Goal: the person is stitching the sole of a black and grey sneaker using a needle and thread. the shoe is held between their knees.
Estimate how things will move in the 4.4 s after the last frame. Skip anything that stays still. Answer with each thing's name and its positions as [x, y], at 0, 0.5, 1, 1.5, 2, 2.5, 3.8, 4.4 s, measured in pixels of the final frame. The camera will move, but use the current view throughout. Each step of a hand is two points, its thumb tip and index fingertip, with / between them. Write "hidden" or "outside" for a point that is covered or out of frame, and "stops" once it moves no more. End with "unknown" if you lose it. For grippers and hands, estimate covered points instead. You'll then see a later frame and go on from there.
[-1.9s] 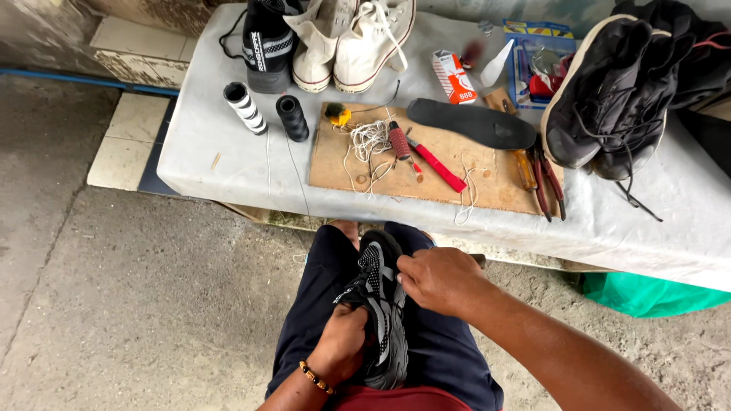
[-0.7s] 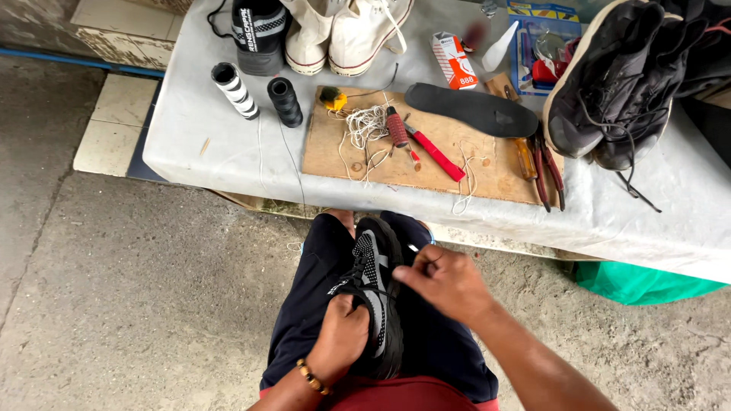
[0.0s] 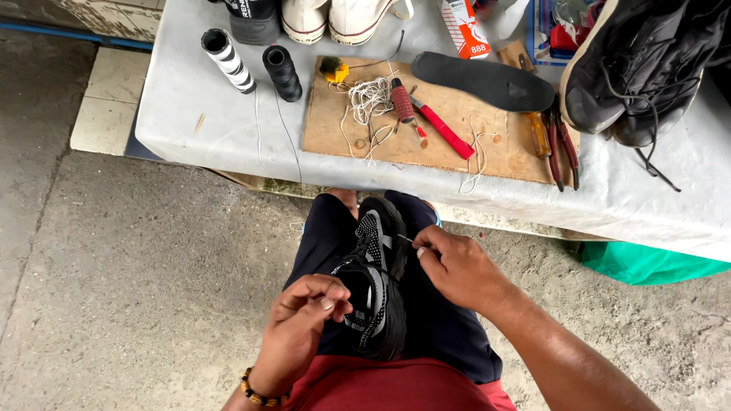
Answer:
wooden-handled stitching awl: [432, 251] [437, 240] [464, 266] [499, 251] [436, 245] [452, 240] [427, 243] [422, 244]
left hand: [330, 298]/[339, 295] [357, 300]/[364, 285] [369, 297]/[382, 284] [371, 298]/[379, 294] [373, 297]/[377, 295] [372, 297]/[379, 288] [363, 289]/[348, 308] [347, 305]/[317, 333]
right hand: [423, 251]/[417, 250] [432, 243]/[416, 237] [460, 236]/[442, 243] [521, 209]/[512, 219] [416, 240]/[415, 233] [423, 239]/[418, 227] [393, 253]/[421, 250] [395, 254]/[416, 254]

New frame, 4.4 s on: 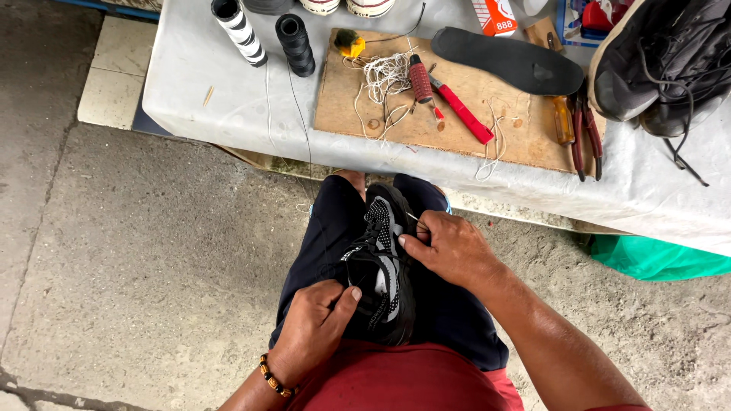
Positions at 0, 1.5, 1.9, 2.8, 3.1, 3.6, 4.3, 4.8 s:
wooden-handled stitching awl: [434, 231] [446, 251] [446, 251] [445, 239] [440, 234] [441, 235] [457, 230] [475, 222]
left hand: [356, 289]/[325, 316] [392, 273]/[392, 259] [393, 272]/[394, 258] [391, 267]/[392, 261] [392, 276]/[385, 284] [321, 287]/[325, 283] [381, 265]/[398, 260] [389, 258]/[397, 263]
right hand: [405, 240]/[427, 241] [451, 256]/[431, 236] [452, 255]/[431, 238] [422, 242]/[405, 230] [432, 243]/[412, 234] [423, 238]/[432, 237] [417, 239]/[432, 236] [416, 238]/[462, 229]

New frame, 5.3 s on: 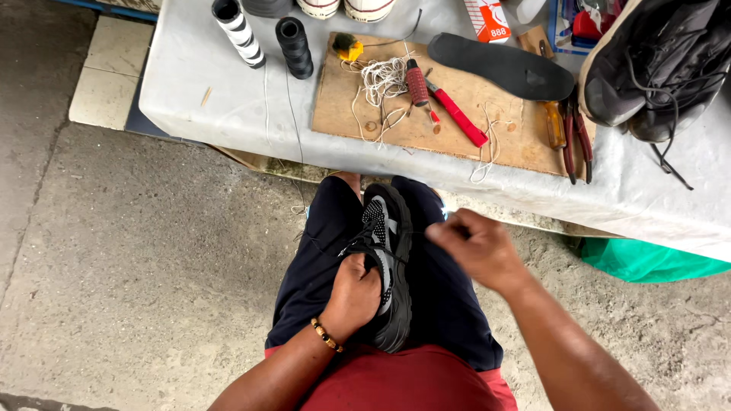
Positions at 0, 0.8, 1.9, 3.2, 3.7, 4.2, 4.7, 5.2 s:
wooden-handled stitching awl: [459, 231] [438, 230] [469, 264] [429, 235] [427, 234] [462, 239] [439, 253] [442, 250]
left hand: [377, 266]/[382, 275] [323, 283]/[329, 281] [366, 281]/[375, 264] [372, 285]/[363, 287] [349, 283]/[317, 308] [394, 260]/[390, 275] [391, 272]/[394, 268] [389, 275]/[393, 269]
right hand: [434, 228]/[444, 236] [440, 234]/[425, 223] [445, 251]/[450, 262] [394, 245]/[423, 241] [396, 245]/[418, 244] [455, 233]/[435, 229] [447, 257]/[429, 237] [452, 256]/[428, 238]

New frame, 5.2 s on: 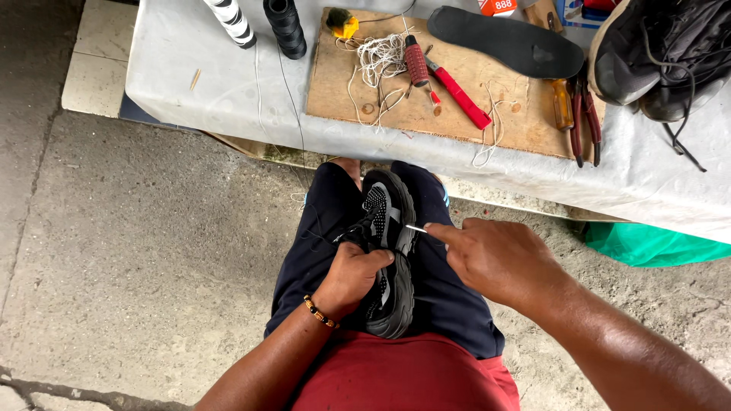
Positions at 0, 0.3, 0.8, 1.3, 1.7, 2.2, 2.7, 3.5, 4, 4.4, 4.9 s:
wooden-handled stitching awl: [442, 236] [443, 233] [443, 230] [437, 225] [438, 225] [449, 223] [457, 218] [460, 216] [431, 229] [441, 225] [452, 232]
left hand: [389, 262]/[393, 255] [393, 260]/[395, 258] [398, 253]/[392, 270] [326, 273]/[309, 273] [317, 268]/[293, 255] [339, 280]/[347, 277] [386, 254]/[395, 258] [382, 247]/[387, 257] [324, 286]/[325, 301] [328, 282]/[330, 281] [324, 272]/[313, 288]
right hand: [452, 242]/[428, 224] [441, 236]/[414, 222] [428, 232]/[409, 222] [439, 229]/[418, 219] [435, 231]/[422, 222] [431, 231]/[431, 230] [414, 220]/[422, 221] [433, 214]/[443, 222] [405, 236]/[420, 234] [442, 227]/[426, 218] [446, 232]/[436, 234]

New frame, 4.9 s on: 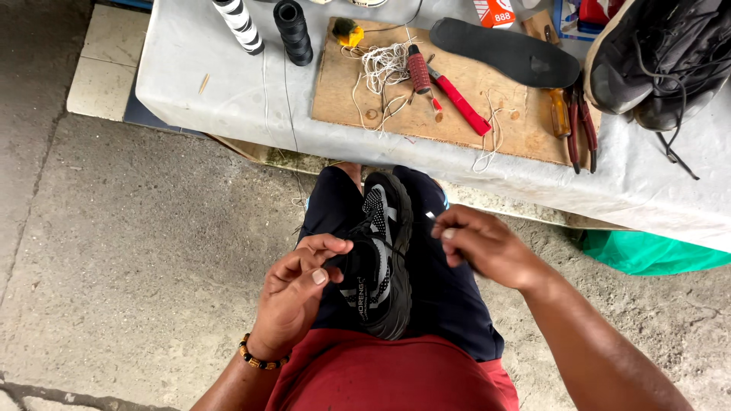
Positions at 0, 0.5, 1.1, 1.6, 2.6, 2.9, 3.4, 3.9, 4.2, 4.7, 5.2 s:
wooden-handled stitching awl: [451, 235] [501, 237] [441, 232] [452, 227] [475, 225] [449, 234] [441, 246] [443, 243] [441, 238] stops
left hand: [326, 271]/[315, 287] [368, 275]/[380, 261] [390, 269]/[391, 250] [381, 268]/[387, 262] [395, 247]/[390, 272] [392, 256]/[393, 263] [397, 259]/[400, 258] [400, 258]/[403, 261] [399, 261]/[397, 267] [399, 256]/[390, 262] [320, 280]/[322, 275]
right hand: [445, 234]/[435, 236] [514, 199]/[504, 218] [426, 221]/[417, 211] [421, 226]/[424, 214] [475, 203]/[469, 192] [456, 245]/[438, 222] [446, 251]/[427, 231] [450, 249]/[424, 232] [438, 242]/[417, 235] stops

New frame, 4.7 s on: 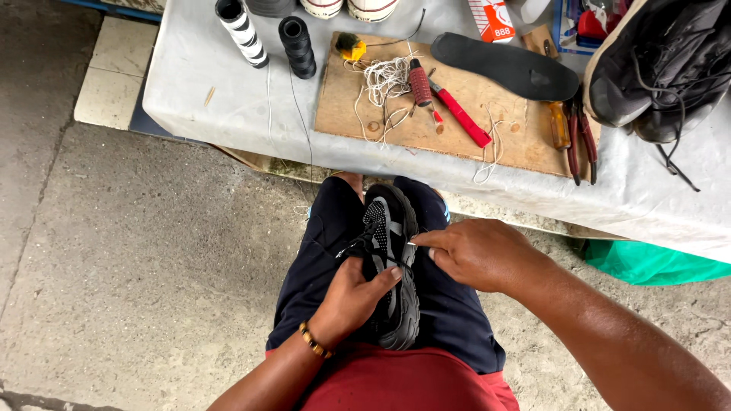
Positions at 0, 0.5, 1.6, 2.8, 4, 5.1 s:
wooden-handled stitching awl: [442, 245] [444, 243] [455, 241] [471, 231] [444, 237] [449, 246]
left hand: [400, 265]/[391, 271] [321, 290]/[323, 285] [344, 321]/[352, 314] [384, 255]/[390, 254] [349, 301]/[350, 307] [374, 286]/[383, 282]
right hand: [434, 247]/[417, 239] [434, 248]/[421, 239] [418, 244]/[428, 241] [414, 244]/[457, 237] [450, 238]/[433, 233] [434, 244]/[438, 259]

